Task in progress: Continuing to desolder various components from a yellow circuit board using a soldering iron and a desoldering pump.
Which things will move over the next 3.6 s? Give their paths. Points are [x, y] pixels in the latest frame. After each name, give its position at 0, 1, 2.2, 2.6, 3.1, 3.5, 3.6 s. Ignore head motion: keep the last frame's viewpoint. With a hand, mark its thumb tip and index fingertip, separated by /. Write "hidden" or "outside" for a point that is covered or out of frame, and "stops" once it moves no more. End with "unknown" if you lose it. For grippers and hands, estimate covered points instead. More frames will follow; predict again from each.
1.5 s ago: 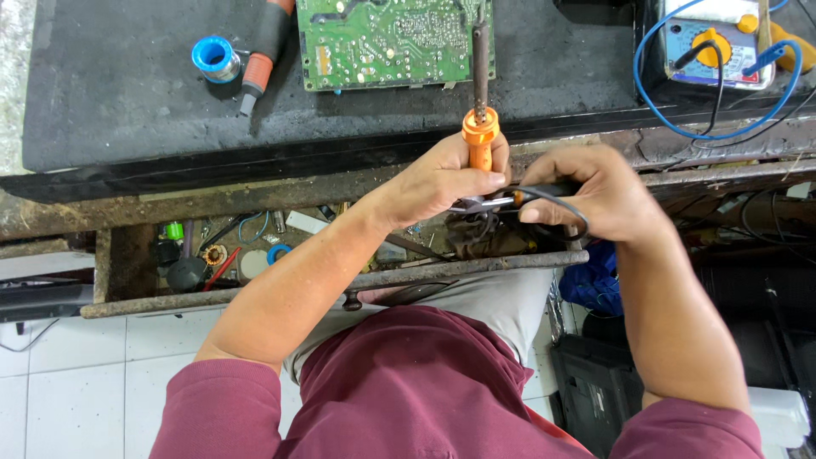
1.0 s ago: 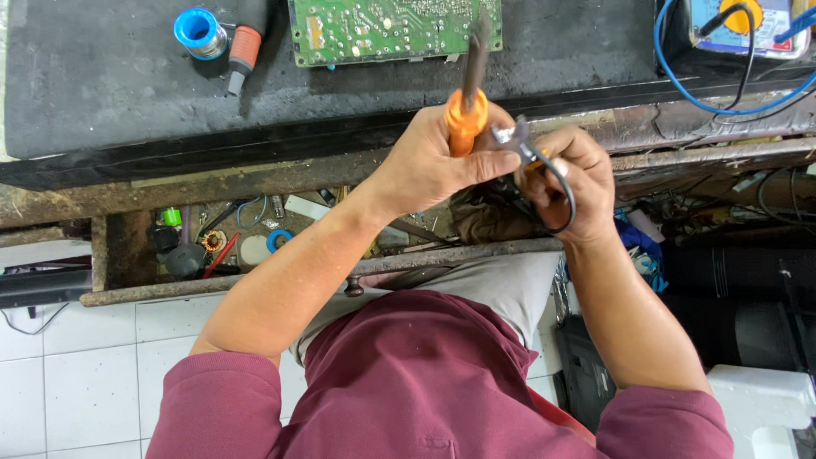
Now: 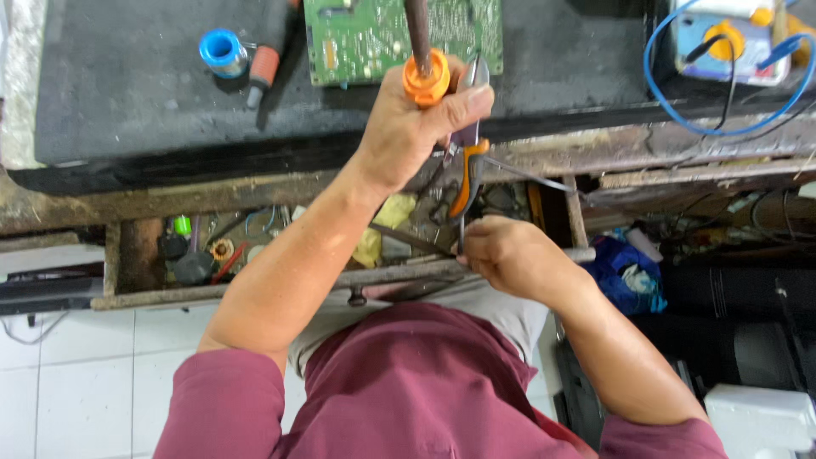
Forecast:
orange-handled soldering iron: [426, 79] [478, 133] [490, 176] [494, 177] [460, 141] [446, 114] [440, 118]
orange and black side cutters: [471, 148] [583, 173] [610, 169] [614, 166] [584, 196] hidden hidden
left hand: [488, 99]/[464, 113] [475, 156]/[469, 160] [480, 188]/[477, 206] [483, 192]/[484, 212] [469, 167]/[465, 157] [450, 138]/[449, 136] [445, 144]/[445, 136]
right hand: [457, 258]/[474, 262] [530, 194]/[538, 169] [586, 173]/[596, 148] [592, 171]/[601, 150] [573, 216]/[572, 183] [505, 252]/[505, 233] [555, 233]/[549, 221]

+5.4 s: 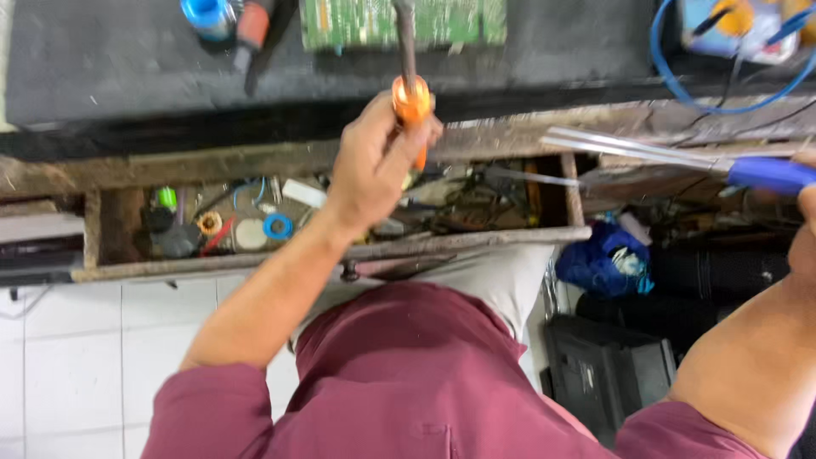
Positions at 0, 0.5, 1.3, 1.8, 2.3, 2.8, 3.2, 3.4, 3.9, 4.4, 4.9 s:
orange-handled soldering iron: [411, 99] [418, 84] [413, 89] [409, 81] [448, 80] [428, 69] [429, 87] [437, 105] [481, 156] [485, 165] [484, 169]
blue-handled screwdriver: [737, 170] [462, 228] [447, 221] stops
black needle-nose pliers: hidden hidden hidden hidden [519, 211] [475, 172] [461, 178] [474, 186] [608, 163] stops
left hand: [426, 122]/[438, 130] [428, 115]/[440, 97] [418, 122]/[432, 99] [422, 104]/[433, 92] [455, 112]/[467, 92] [444, 94]/[462, 92] [451, 109]/[454, 111] [446, 126]/[451, 114] [482, 172]/[461, 185] [485, 180]/[459, 191] [486, 185]/[457, 195]
right hand: [800, 184]/[795, 156] [490, 235]/[495, 229] [491, 208]/[496, 197] [525, 220]/[547, 215] [535, 238]/[554, 223] [502, 205]/[495, 209] [455, 202]/[454, 155] [473, 211]/[463, 168] [628, 166]/[588, 173] [622, 156]/[592, 180] [623, 158]/[593, 184]

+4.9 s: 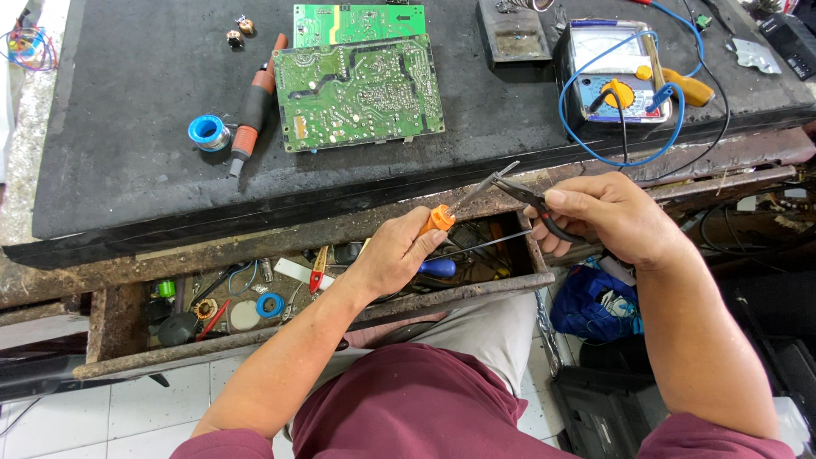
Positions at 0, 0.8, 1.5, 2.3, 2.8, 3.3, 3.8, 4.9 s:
orange-handled soldering iron: [440, 218] [438, 218] [446, 207] [450, 220] [447, 220] [442, 222] [399, 208] [509, 141]
black needle-nose pliers: [535, 201] [521, 210] [536, 195] [537, 188] [530, 193] [497, 199] hidden hidden
left hand: [442, 231]/[421, 243] [437, 230]/[431, 236] [433, 210]/[451, 234] [437, 221]/[458, 235] [435, 214]/[450, 247] [429, 224]/[453, 241] [413, 218]/[411, 215] [270, 132]/[239, 122]
right hand: [547, 197]/[532, 220] [529, 203]/[517, 224] [550, 188]/[529, 202] [547, 186]/[538, 210] [537, 184]/[528, 203] [509, 199]/[493, 215] [468, 246]/[469, 225] [521, 141]/[528, 142]

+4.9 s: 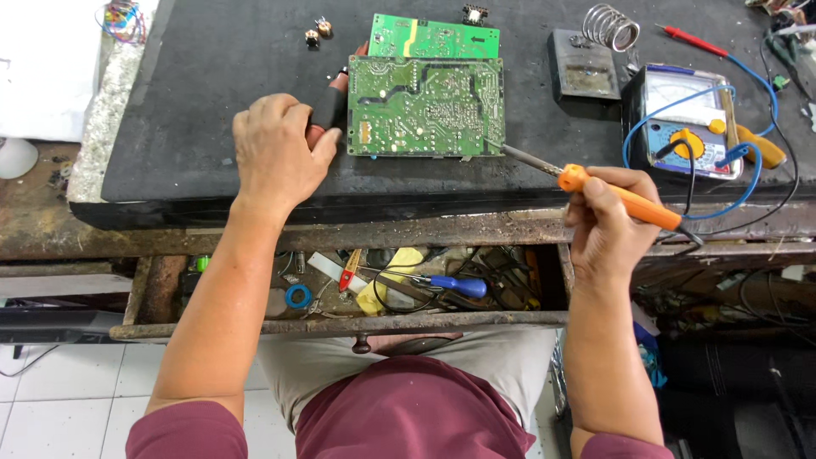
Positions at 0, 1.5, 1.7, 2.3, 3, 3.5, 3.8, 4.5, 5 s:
orange-handled soldering iron: [574, 179] [569, 170] [571, 170] [569, 168] [570, 167] [571, 161] [572, 157] [562, 169] [564, 168]
red and black desoldering pump: [328, 108] [341, 102] [341, 103] [342, 101] [340, 101] [342, 103] [343, 103] [342, 92] [402, 85]
left hand: [336, 133]/[309, 119] [364, 130]/[334, 120] [363, 134]/[335, 121] [364, 134]/[337, 120] [363, 133]/[338, 119] [364, 134]/[338, 121] [364, 134]/[341, 118] [356, 107]/[342, 105] [437, 101]/[415, 90]
right hand: [588, 181]/[593, 182] [592, 163]/[590, 174] [594, 163]/[593, 173] [594, 160]/[593, 172] [594, 159]/[593, 170] [591, 153]/[596, 163] [592, 150]/[585, 156] [577, 165]/[581, 174] [583, 163]/[585, 174]

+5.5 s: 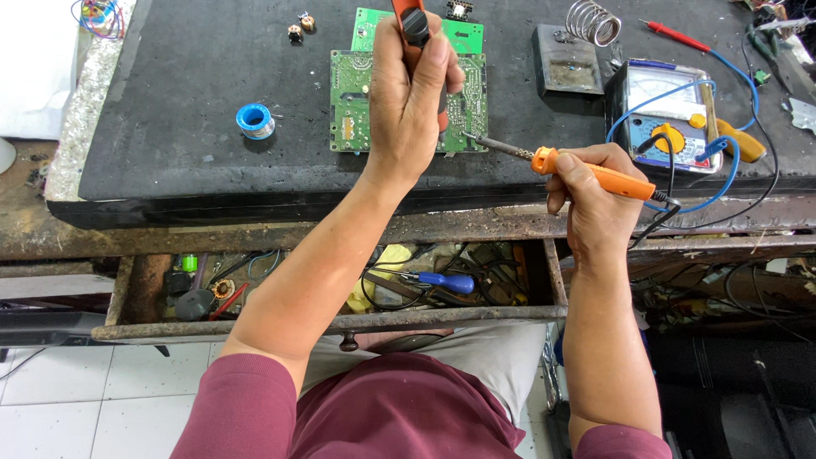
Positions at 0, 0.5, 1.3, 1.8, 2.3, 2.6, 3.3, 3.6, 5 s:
orange-handled soldering iron: [546, 161] [545, 163] [544, 164] [600, 180] [551, 172] [551, 172] [547, 171] [547, 172] [547, 165]
red and black desoldering pump: [420, 54] [429, 51] [447, 56] [437, 121] [375, 146] [326, 135] stops
left hand: [440, 44]/[440, 40] [451, 41]/[450, 41] [469, 51]/[471, 46] [453, 156]/[460, 164] [377, 155]/[400, 165] [361, 151]/[313, 103] [358, 150]/[320, 113] [357, 148]/[323, 115] [355, 145]/[326, 120]
right hand: [564, 156]/[567, 168] [563, 159]/[565, 169] [563, 162]/[563, 172] [604, 201]/[622, 177] [560, 172]/[569, 165] [559, 172]/[569, 165] [556, 171]/[566, 164] [555, 173]/[566, 165] [554, 165]/[563, 153]

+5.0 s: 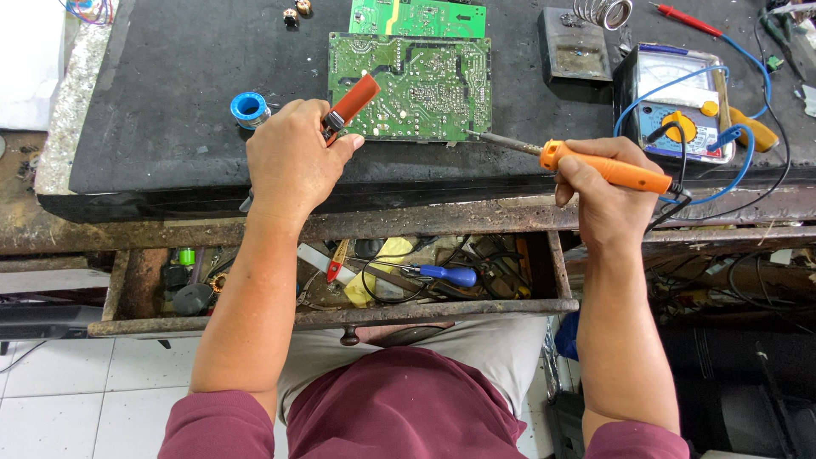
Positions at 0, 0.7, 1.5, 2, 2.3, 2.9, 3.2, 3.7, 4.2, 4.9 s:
orange-handled soldering iron: [555, 156] [559, 146] [538, 156] [537, 155] [535, 161] [524, 178] [529, 174] [541, 134] [535, 87] [519, 171]
red and black desoldering pump: [328, 128] [324, 118] [327, 115] [330, 118] [332, 118] [335, 118] [335, 119] [332, 117] [332, 118] [250, 99]
left hand: [355, 136]/[325, 109] [358, 131]/[325, 108] [356, 128]/[320, 94] [360, 132]/[323, 95] [361, 135]/[326, 99] [360, 138]/[329, 104] [360, 137]/[328, 104] [365, 141]/[334, 113] [366, 141]/[335, 111] [289, 117]/[249, 98]
right hand: [562, 156]/[572, 143] [568, 149]/[572, 139] [547, 159]/[558, 146] [548, 160]/[559, 146] [543, 170]/[555, 148] [530, 191]/[546, 169] [535, 186]/[549, 162] [553, 151]/[555, 122] [553, 95]/[544, 71] [523, 185]/[536, 166]

